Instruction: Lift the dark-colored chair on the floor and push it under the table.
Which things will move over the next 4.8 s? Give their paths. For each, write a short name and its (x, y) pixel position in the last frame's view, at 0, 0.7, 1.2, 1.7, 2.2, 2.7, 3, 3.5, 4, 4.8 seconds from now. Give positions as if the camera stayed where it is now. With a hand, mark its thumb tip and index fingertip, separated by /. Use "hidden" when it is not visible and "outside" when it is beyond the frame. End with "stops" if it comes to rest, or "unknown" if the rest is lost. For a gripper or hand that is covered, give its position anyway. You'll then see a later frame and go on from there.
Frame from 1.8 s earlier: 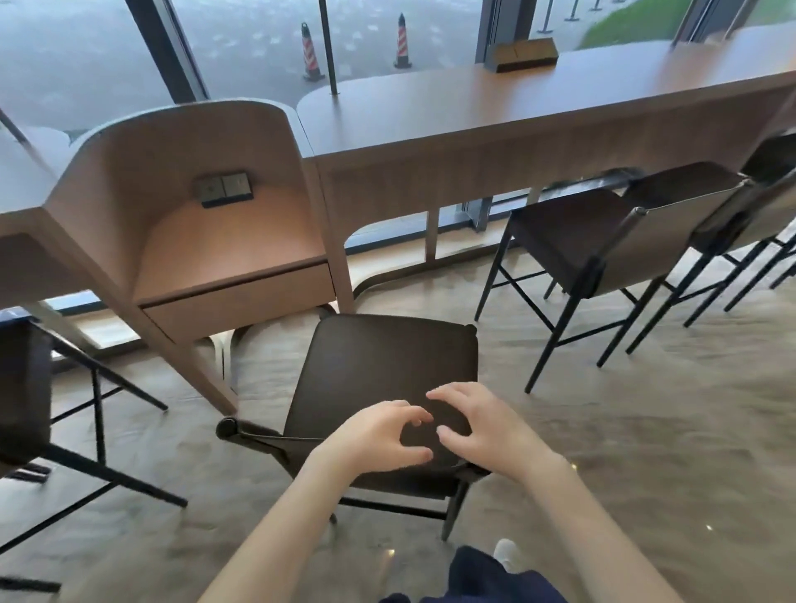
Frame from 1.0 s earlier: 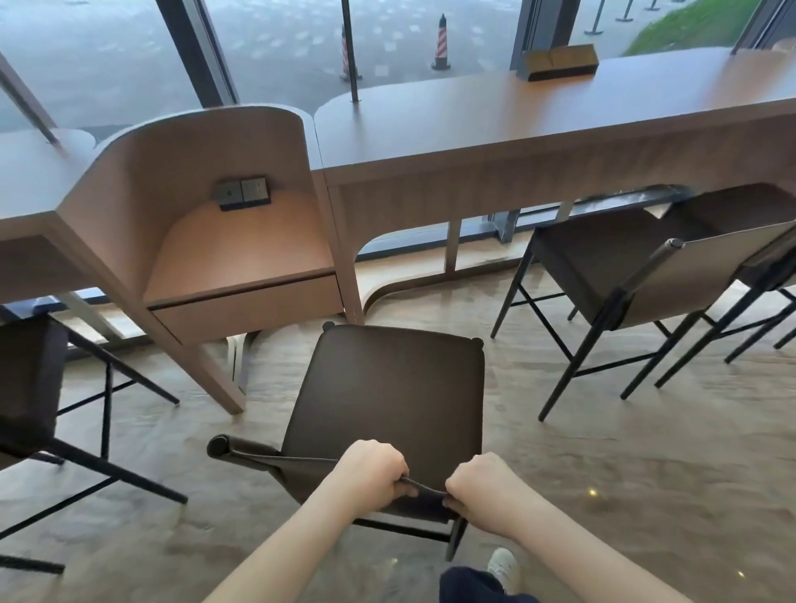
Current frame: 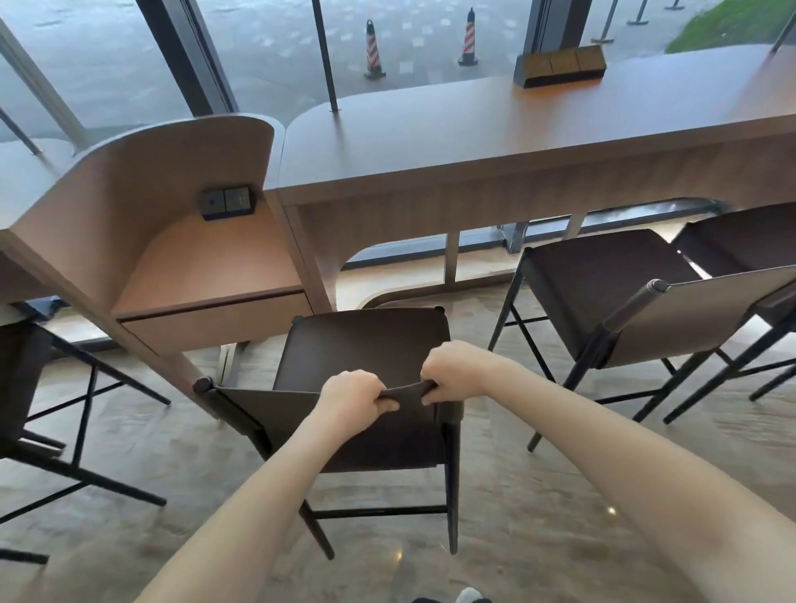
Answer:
dark brown high chair: (358, 392) (386, 366) (411, 377) (420, 363) (421, 361) (412, 365) (408, 372) (407, 370) (422, 353) (431, 343)
left hand: (399, 397)/(383, 395) (436, 368)/(421, 375) (487, 372)/(477, 388) (502, 358)/(492, 373) (507, 363)/(494, 371) (429, 450)/(409, 427) (412, 435)/(394, 437) (414, 427)/(398, 435) (423, 401)/(406, 405) (410, 381)/(391, 383)
right hand: (419, 397)/(435, 385) (454, 358)/(469, 345) (506, 362)/(513, 349) (516, 355)/(520, 345) (517, 354)/(517, 344) (467, 394)/(468, 382) (444, 405)/(455, 393) (454, 409)/(466, 401) (463, 390)/(476, 386) (454, 378)/(469, 379)

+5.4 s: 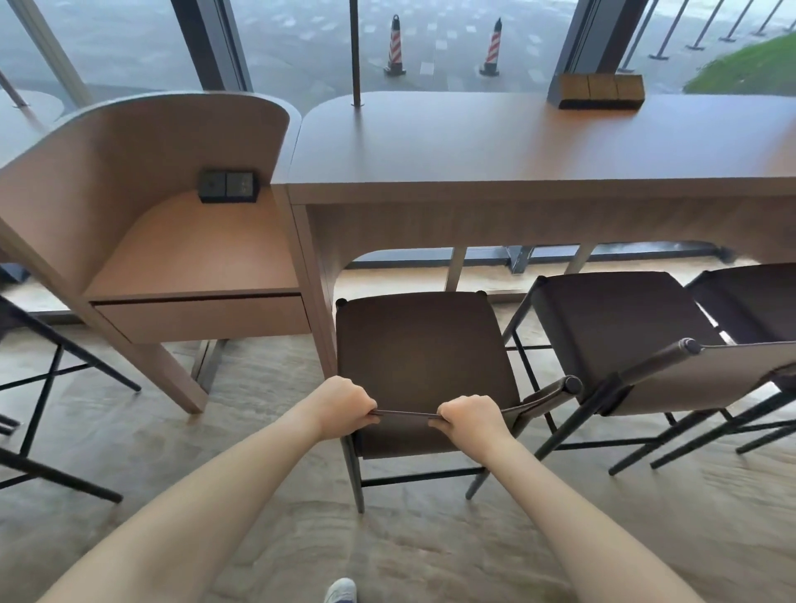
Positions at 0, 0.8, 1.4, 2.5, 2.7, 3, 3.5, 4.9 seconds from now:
dark brown high chair: (425, 367) (418, 365) (414, 368) (415, 360) (413, 358) (411, 359) (407, 349) (407, 349)
left hand: (380, 408)/(360, 403) (349, 380)/(334, 381) (350, 387)/(330, 388) (384, 374)/(355, 376) (385, 372)/(355, 376) (389, 371)/(362, 377) (457, 346)/(461, 352) outside
right hand: (429, 412)/(447, 415) (394, 385)/(414, 392) (436, 401)/(444, 399) (505, 369)/(539, 367) (516, 387)/(538, 364) (502, 365)/(518, 364) (516, 404)/(489, 392) (188, 360)/(160, 388)

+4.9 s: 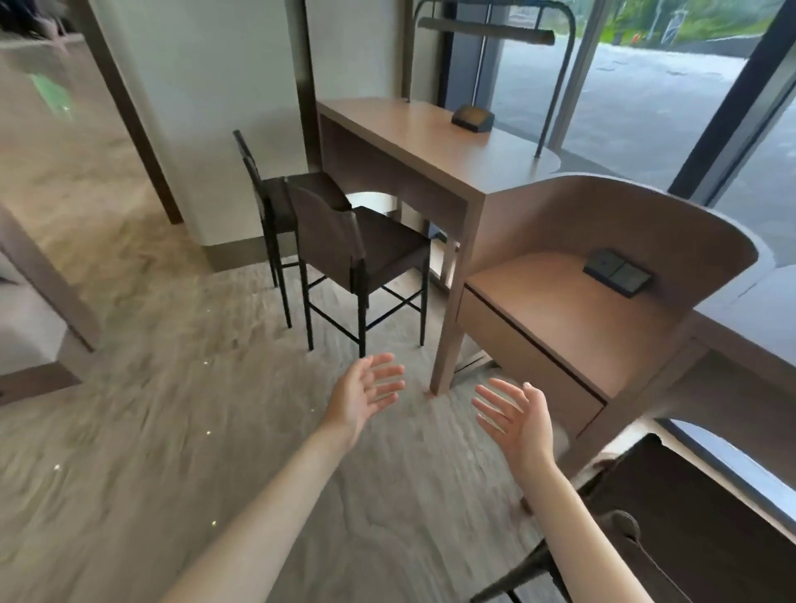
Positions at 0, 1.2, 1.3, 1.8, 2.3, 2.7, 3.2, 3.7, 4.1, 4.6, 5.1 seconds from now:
left hand: (370, 360)/(395, 361) (196, 255)/(217, 253) (206, 234)/(226, 232) (213, 212)/(230, 212) (172, 173)/(187, 176) (206, 148)/(219, 151) (323, 158)/(331, 166) (329, 208)/(347, 203) (324, 211)/(324, 216) (344, 210)/(340, 215) (333, 208)/(333, 214)
right hand: (521, 388)/(488, 386) (311, 240)/(298, 246) (314, 224)/(302, 230) (300, 211)/(291, 215) (248, 186)/(241, 188) (267, 171)/(260, 170) (352, 185)/(347, 186) (332, 214)/(348, 191) (338, 222)/(343, 227) (361, 222)/(365, 228) (359, 228)/(371, 235)

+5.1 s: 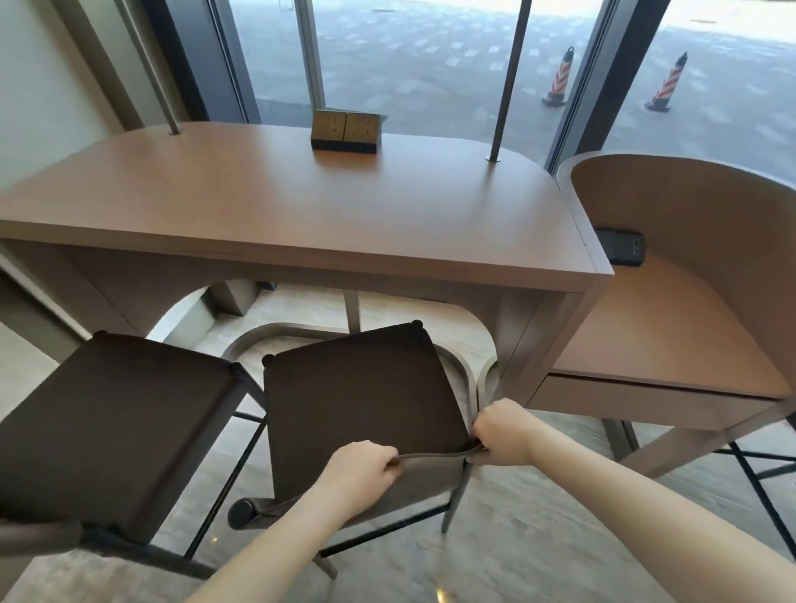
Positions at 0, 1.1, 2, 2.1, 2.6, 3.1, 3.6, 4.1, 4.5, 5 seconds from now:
dark brown high chair: (363, 416) (375, 415) (398, 399) (398, 398) (399, 395) (399, 388) (402, 385) stops
left hand: (396, 459)/(392, 463) (363, 498)/(336, 508) (360, 466)/(335, 471) (359, 463)/(335, 467) (352, 454)/(330, 458) (354, 441)/(330, 445) (356, 431)/(333, 435) (357, 423)/(334, 426) (358, 417)/(335, 421) (359, 414)/(336, 418)
right hand: (469, 448)/(491, 440) (483, 479)/(507, 467) (481, 481)/(506, 476) (481, 481)/(505, 477) (472, 474)/(496, 473) (471, 460)/(498, 458) (468, 448)/(498, 450) (469, 440)/(497, 439) (468, 433)/(497, 433) (469, 430)/(497, 433)

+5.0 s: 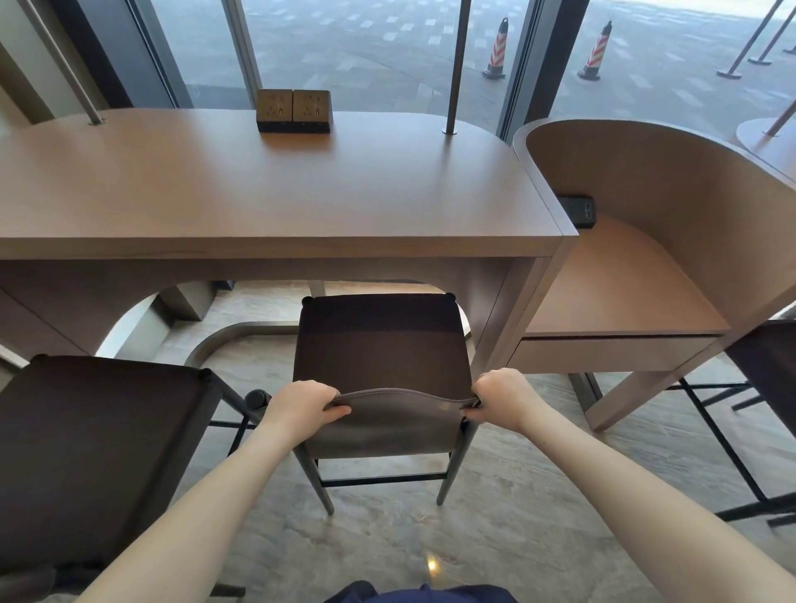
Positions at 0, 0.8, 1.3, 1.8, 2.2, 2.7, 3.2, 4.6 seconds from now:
dark brown high chair: (382, 363) (326, 374) stops
dark brown high chair: (77, 466) (77, 466) (77, 466) (77, 466) (77, 466) (77, 466) (41, 464) (85, 426)
left hand: (350, 401)/(327, 410) (331, 333)/(354, 338) outside/(41, 586) outside outside outside outside (21, 479)/(22, 483)
right hand: (461, 401)/(487, 400) (440, 339)/(429, 343) (212, 430)/(200, 454) outside outside outside outside (31, 474)/(62, 467)

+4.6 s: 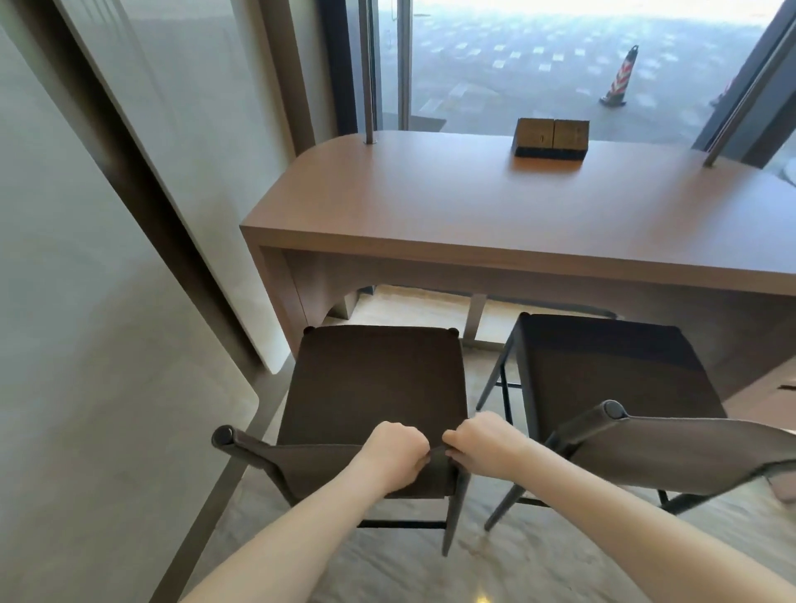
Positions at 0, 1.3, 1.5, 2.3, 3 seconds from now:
dark brown high chair: (373, 404) (387, 410) (387, 404) (389, 383) (382, 382)
left hand: (428, 445)/(414, 448) (309, 466)/(282, 459) (302, 452)/(278, 443) (293, 407)/(278, 397) (305, 399)/(297, 405)
right hand: (444, 442)/(453, 441) (402, 454)/(417, 457) (397, 448)/(412, 453) (374, 421)/(392, 428) (419, 361)/(389, 368)

